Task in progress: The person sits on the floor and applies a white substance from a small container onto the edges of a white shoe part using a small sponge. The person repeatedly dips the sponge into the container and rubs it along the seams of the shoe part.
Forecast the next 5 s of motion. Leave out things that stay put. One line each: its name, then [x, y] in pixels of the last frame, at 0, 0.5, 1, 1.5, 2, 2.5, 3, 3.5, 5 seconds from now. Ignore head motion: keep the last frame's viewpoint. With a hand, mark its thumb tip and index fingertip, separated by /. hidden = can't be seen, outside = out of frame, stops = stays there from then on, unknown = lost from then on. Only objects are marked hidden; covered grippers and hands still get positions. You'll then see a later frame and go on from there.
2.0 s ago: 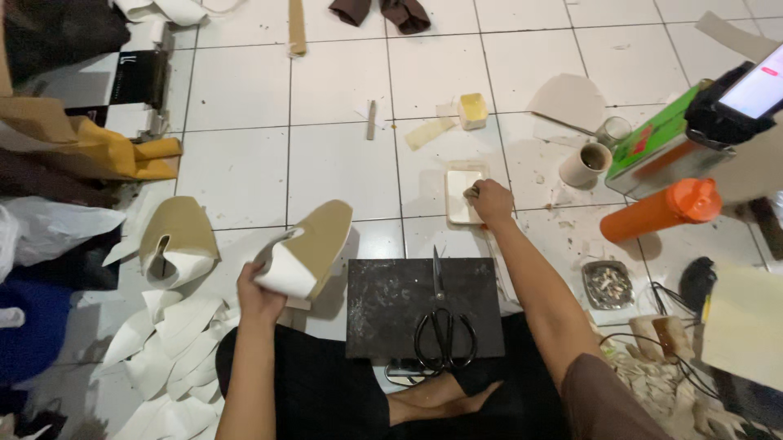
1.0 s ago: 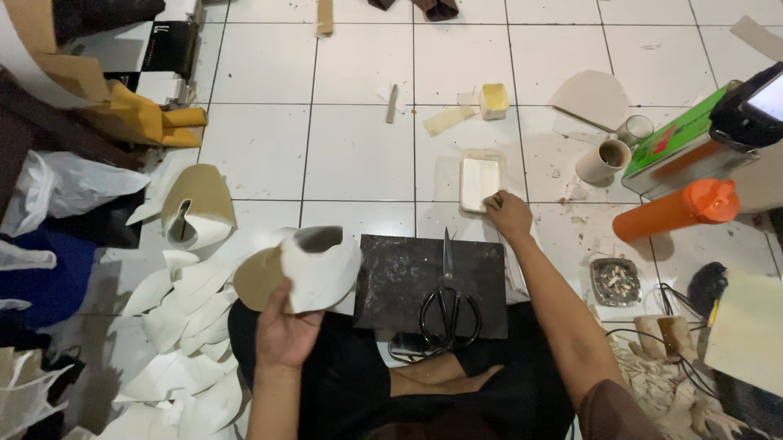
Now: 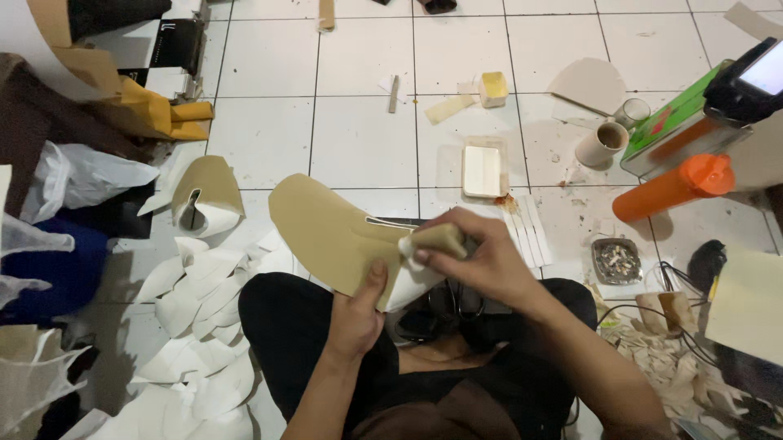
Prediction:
tan and white shoe upper: [352, 244] [361, 256] [362, 258] [375, 261] [380, 258] [393, 272] [376, 264] [376, 261] [393, 253]
small tan sponge: [436, 241] [441, 256] [413, 331] [414, 334] [413, 340] [453, 259] [440, 289] [510, 153] [428, 261]
left hand: [381, 263]/[381, 242] [389, 275]/[394, 252] [378, 268]/[393, 255] [391, 278]/[408, 266] [396, 274]/[413, 262] [392, 281]/[412, 267] [389, 275]/[403, 257] [362, 271]/[378, 251] [398, 296]/[415, 268]
right hand: [421, 265]/[419, 238] [433, 270]/[423, 248] [410, 341]/[400, 319] [420, 345]/[403, 332] [419, 349]/[403, 339] [461, 274]/[443, 255] [450, 304]/[435, 289] [495, 166]/[515, 141] [431, 274]/[411, 268]

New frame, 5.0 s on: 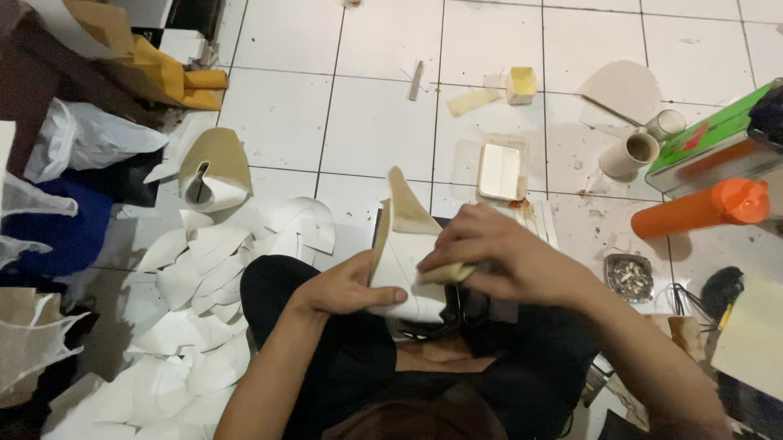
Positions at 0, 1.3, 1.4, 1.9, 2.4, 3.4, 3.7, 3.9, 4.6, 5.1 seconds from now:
tan and white shoe upper: [406, 257] [395, 277] [397, 284] [410, 285] [418, 308] [400, 292] stops
small tan sponge: [445, 273] [458, 334] [458, 339] [472, 323] [498, 292] [486, 331] [486, 322] [488, 313] [461, 327] [476, 308]
left hand: [408, 302]/[428, 274] [402, 332]/[412, 280] [404, 327]/[407, 278] [412, 357]/[425, 309] [413, 394]/[453, 319] [422, 338]/[426, 296] [429, 330]/[427, 294] [443, 337]/[449, 298] [450, 335]/[454, 290] [446, 339]/[446, 300]
right hand: [447, 287]/[426, 278] [471, 337]/[444, 316] [471, 345]/[442, 323] [462, 327]/[458, 312] [507, 289]/[482, 279] [496, 336]/[472, 315] [502, 338]/[484, 305] [489, 318]/[484, 295] [460, 332]/[451, 311] [475, 314]/[470, 294]

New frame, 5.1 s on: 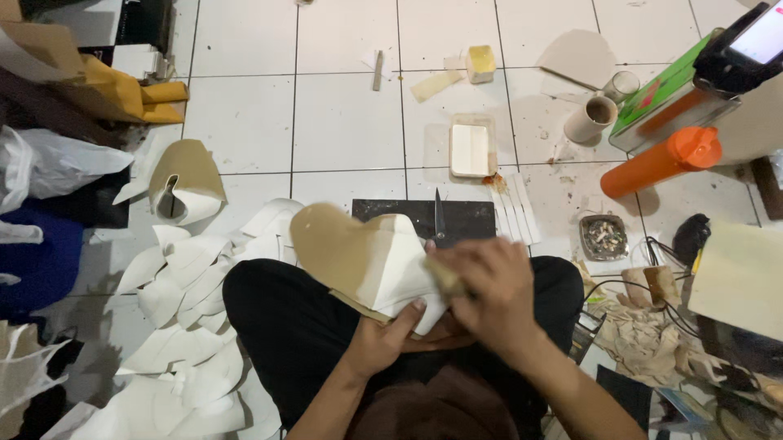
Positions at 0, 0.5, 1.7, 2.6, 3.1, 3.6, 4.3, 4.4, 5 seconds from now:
tan and white shoe upper: [371, 266] [378, 269] [325, 236] [375, 209] [380, 230] [382, 238] [390, 227] [390, 233] [401, 256]
small tan sponge: [443, 274] [470, 265] [475, 142] [470, 176] [421, 246] [421, 247] [407, 295] [413, 291] [455, 236]
left hand: [423, 311]/[420, 274] [408, 302]/[401, 264] [331, 266]/[319, 226] [386, 216]/[389, 190] [383, 228]/[397, 206] [387, 234]/[401, 210] [361, 209]/[406, 189] [357, 212]/[400, 191] [362, 259]/[389, 228]
right hand: [442, 280]/[435, 261] [486, 273]/[458, 253] [472, 149]/[478, 147] [450, 195]/[460, 169] [425, 259]/[411, 234] [423, 247]/[415, 236] [426, 280]/[413, 275] [422, 291]/[406, 280] [465, 243]/[458, 225]

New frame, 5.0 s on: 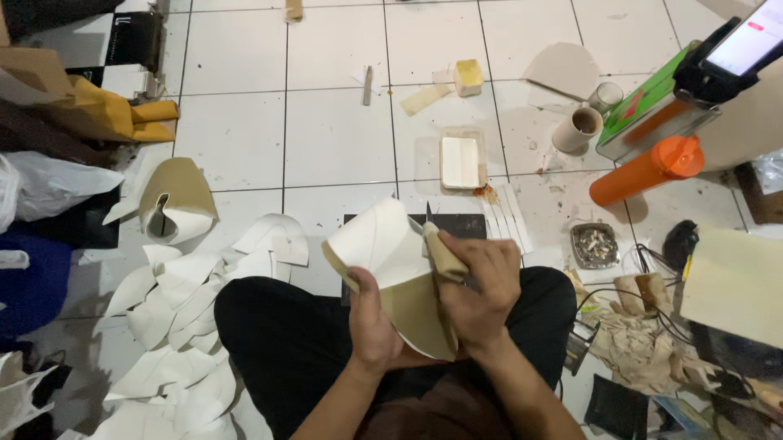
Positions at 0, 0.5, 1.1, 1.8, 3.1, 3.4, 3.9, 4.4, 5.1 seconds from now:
tan and white shoe upper: [391, 274] [399, 279] [392, 261] [401, 280] [411, 265] [405, 297] [417, 290] [409, 280] [412, 287]
small tan sponge: [443, 254] [463, 270] [409, 310] [433, 300] [413, 326] [468, 293] [464, 305] [438, 309] [453, 292]
left hand: [352, 279]/[379, 246] [351, 282]/[401, 247] [357, 277]/[412, 246] [372, 268]/[431, 250] [382, 274]/[448, 269] [364, 278]/[421, 261] [369, 274]/[423, 260] [389, 286]/[446, 269] [406, 308]/[435, 289]
right hand: [453, 261]/[445, 244] [455, 267]/[469, 268] [401, 308]/[407, 304] [435, 300]/[420, 292] [411, 315]/[410, 304] [486, 304]/[460, 283] [480, 312]/[454, 294] [455, 311]/[429, 293] [452, 285]/[446, 278]

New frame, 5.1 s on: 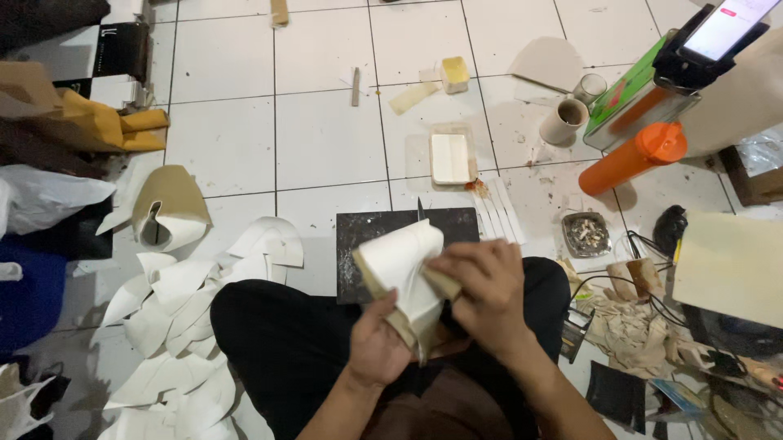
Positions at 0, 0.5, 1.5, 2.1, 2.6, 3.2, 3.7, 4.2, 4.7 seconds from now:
tan and white shoe upper: [401, 279] [394, 281] [405, 295] [379, 284] [372, 302] [359, 286] [331, 215] [327, 108] [236, 138]
small tan sponge: [440, 280] [438, 284] [442, 292] [381, 324] [293, 325] [277, 279] [450, 216] [529, 219] [483, 194]
left hand: [396, 300]/[424, 280] [386, 294]/[403, 262] [333, 273]/[375, 247] [345, 286]/[392, 252] [358, 319]/[366, 283] [377, 320]/[374, 276] [307, 222]/[317, 203] [308, 108]/[311, 109] [202, 123]/[204, 126]
right hand: [439, 273]/[432, 267] [446, 280]/[426, 259] [477, 270]/[465, 258] [424, 297]/[410, 279] [406, 278]/[398, 262] [376, 273]/[380, 254] [484, 252]/[488, 237] [539, 263]/[541, 252] [514, 243]/[514, 235]

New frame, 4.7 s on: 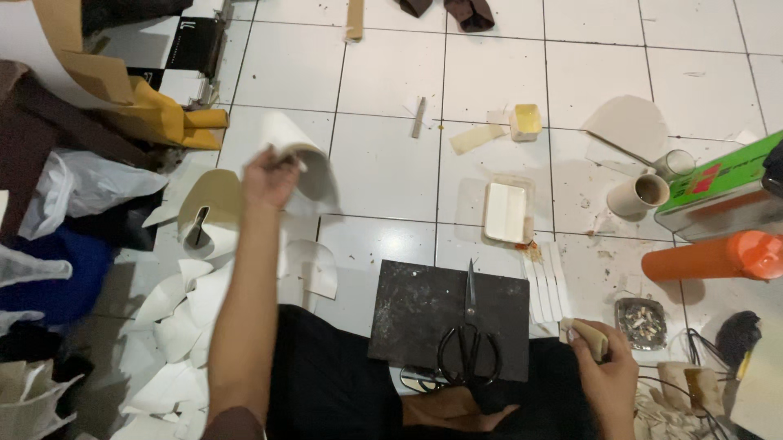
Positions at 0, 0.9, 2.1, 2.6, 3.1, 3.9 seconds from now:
tan and white shoe upper: [300, 159] [241, 158] stops
small tan sponge: [586, 336] [621, 337] [618, 270] [642, 282] stops
clear plastic container of white glue: [507, 210] [507, 210] [507, 210] [515, 208] [583, 204] [601, 234]
left hand: [274, 148]/[275, 151] [294, 284]/[292, 279] [341, 336]/[353, 364] [323, 345]/[330, 347] [321, 349]/[343, 377] [323, 355]/[334, 338]
right hand: [576, 343]/[577, 332] [597, 313]/[609, 315] [616, 265]/[633, 253] [534, 232]/[533, 224] [602, 230]/[601, 226] [646, 253]/[655, 249]

